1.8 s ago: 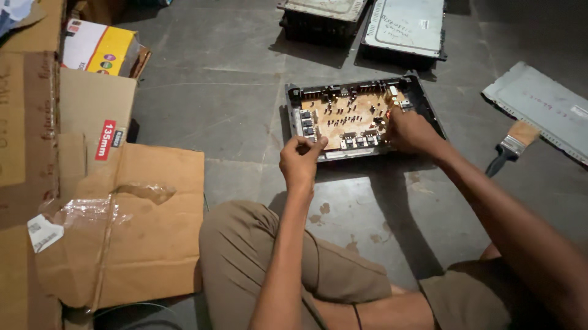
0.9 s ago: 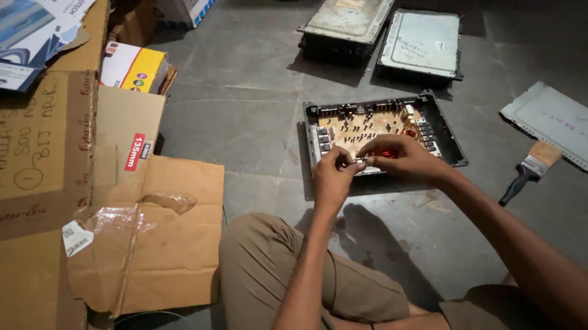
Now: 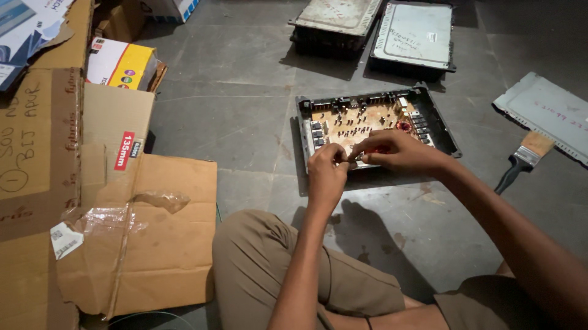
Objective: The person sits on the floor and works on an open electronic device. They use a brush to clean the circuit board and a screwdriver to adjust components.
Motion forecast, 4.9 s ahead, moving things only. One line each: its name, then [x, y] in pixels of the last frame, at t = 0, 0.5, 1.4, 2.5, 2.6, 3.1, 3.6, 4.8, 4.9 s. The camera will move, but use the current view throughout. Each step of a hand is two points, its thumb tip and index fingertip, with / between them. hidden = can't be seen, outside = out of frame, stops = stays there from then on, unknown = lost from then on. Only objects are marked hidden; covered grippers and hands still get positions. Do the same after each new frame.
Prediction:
red-handled screwdriver: [379, 150] hidden hidden [374, 126] hidden hidden hidden [380, 132] [381, 132]
left hand: [345, 163]/[342, 158] [343, 163]/[340, 159] [340, 157]/[328, 156] [336, 156]/[325, 157] [336, 156]/[325, 157] [335, 156]/[325, 157] [334, 155]/[325, 157] [377, 141]/[379, 137] [379, 142]/[380, 135]
right hand: [367, 160]/[356, 153] [361, 159]/[351, 154] [390, 150]/[382, 144] [375, 138]/[380, 128] [369, 139]/[376, 128] [377, 144]/[379, 129] [375, 138]/[384, 134] [384, 133]/[381, 126] [386, 132]/[384, 128]

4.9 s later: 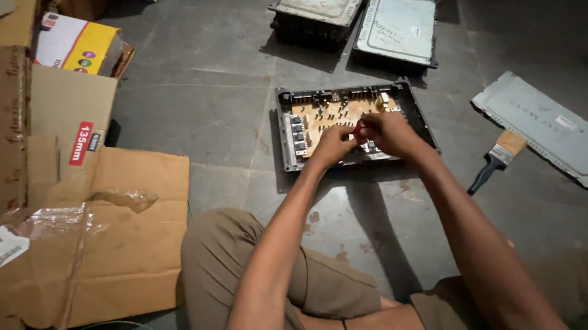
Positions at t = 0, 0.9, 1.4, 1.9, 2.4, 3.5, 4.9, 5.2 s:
right hand: [366, 130]/[364, 127] [355, 133]/[362, 128] [358, 126]/[374, 122] [355, 135]/[350, 123] [369, 134]/[361, 118] [353, 131]/[364, 120] [357, 130]/[356, 112] [360, 126]/[383, 124]

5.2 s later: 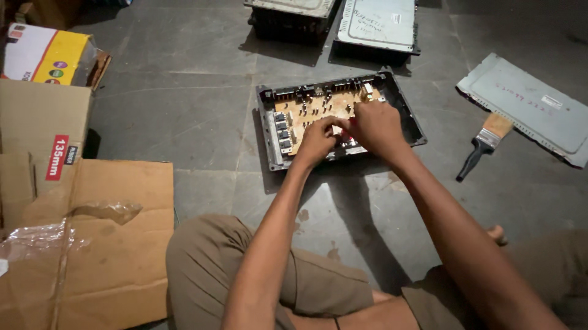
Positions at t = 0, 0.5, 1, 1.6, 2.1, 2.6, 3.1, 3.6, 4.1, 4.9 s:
red-handled screwdriver: [346, 134] [348, 126] [341, 125] [341, 127] [340, 127] [344, 124] [344, 130] [352, 125] [347, 131] [331, 126]
left hand: [338, 139]/[342, 128] [335, 138]/[343, 125] [337, 136]/[339, 124] [335, 139]/[341, 129] [340, 138]/[341, 130] [329, 141]/[342, 129] [334, 142]/[342, 135] [338, 140]/[350, 130] [297, 124]/[303, 119] [307, 140]/[313, 129]
right hand: [343, 124]/[366, 121] [337, 130]/[355, 129] [333, 128]/[349, 120] [337, 135]/[339, 124] [343, 132]/[343, 121] [341, 134]/[343, 114] [335, 125]/[354, 122] [342, 131]/[353, 128] [334, 133]/[345, 127] [329, 127]/[329, 121]

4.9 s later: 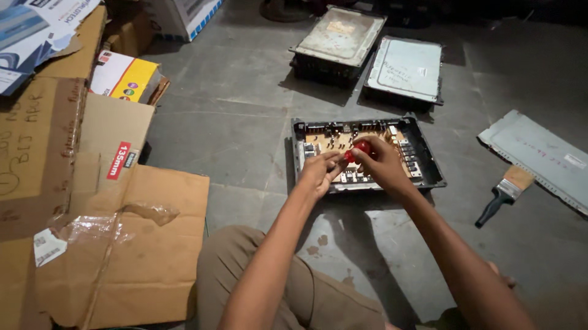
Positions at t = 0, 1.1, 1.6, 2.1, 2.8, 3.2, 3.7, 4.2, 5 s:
red-handled screwdriver: [356, 151] [362, 149] [354, 158] [359, 156] [361, 155] [361, 158] [360, 164] hidden hidden
left hand: [331, 162]/[338, 153] [334, 155]/[337, 151] [332, 153]/[337, 151] [334, 160]/[337, 153] [338, 159]/[340, 156] [340, 160]/[343, 157] [332, 156]/[336, 154] [325, 159]/[328, 156] [312, 148]/[314, 142]
right hand: [354, 152]/[355, 146] [360, 151]/[358, 147] [352, 159]/[358, 153] [357, 160]/[352, 153] [360, 159]/[355, 153] [364, 164]/[349, 156] [353, 171]/[344, 155] [356, 166]/[353, 165] [345, 163]/[347, 162]

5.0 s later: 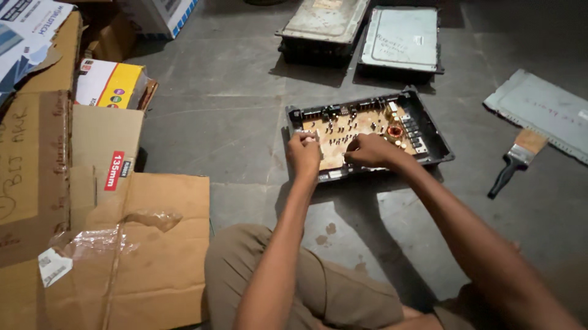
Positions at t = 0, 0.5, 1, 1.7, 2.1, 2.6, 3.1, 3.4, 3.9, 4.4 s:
red-handled screwdriver: hidden hidden [373, 154] [373, 156] [381, 135] [378, 134] [379, 139] [375, 140] [369, 151] [375, 150]
left hand: [313, 142]/[314, 135] [307, 134]/[313, 139] [345, 143]/[342, 143] [355, 154]/[350, 151] [349, 138]/[349, 138] [349, 140]/[345, 137] [351, 141]/[350, 142] [349, 140]/[349, 144] [342, 133]/[339, 148] [322, 151]/[317, 151]
right hand: [348, 154]/[350, 153] [348, 157]/[349, 163] [368, 147]/[365, 153] [375, 151]/[360, 150] [366, 143]/[356, 139] [366, 141]/[357, 137] [364, 145]/[352, 137] [365, 146]/[355, 138] [363, 158]/[355, 153] [368, 156]/[358, 152]

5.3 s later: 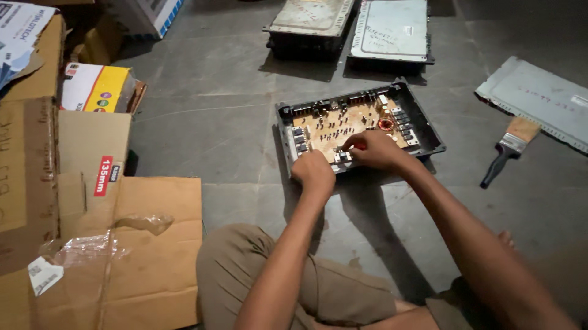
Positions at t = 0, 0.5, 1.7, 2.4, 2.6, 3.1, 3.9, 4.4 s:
left hand: [315, 162]/[318, 163] [306, 155]/[308, 158] [336, 140]/[337, 148] [333, 146]/[332, 152] [333, 147]/[332, 149] [334, 144]/[331, 149] [334, 145]/[333, 151] [323, 141]/[318, 144]
right hand: [354, 153]/[347, 148] [355, 151]/[348, 147] [342, 143]/[341, 136] [338, 149]/[340, 142] [339, 150]/[340, 145] [338, 149]/[338, 143] [340, 151]/[338, 146] [347, 162]/[343, 155]

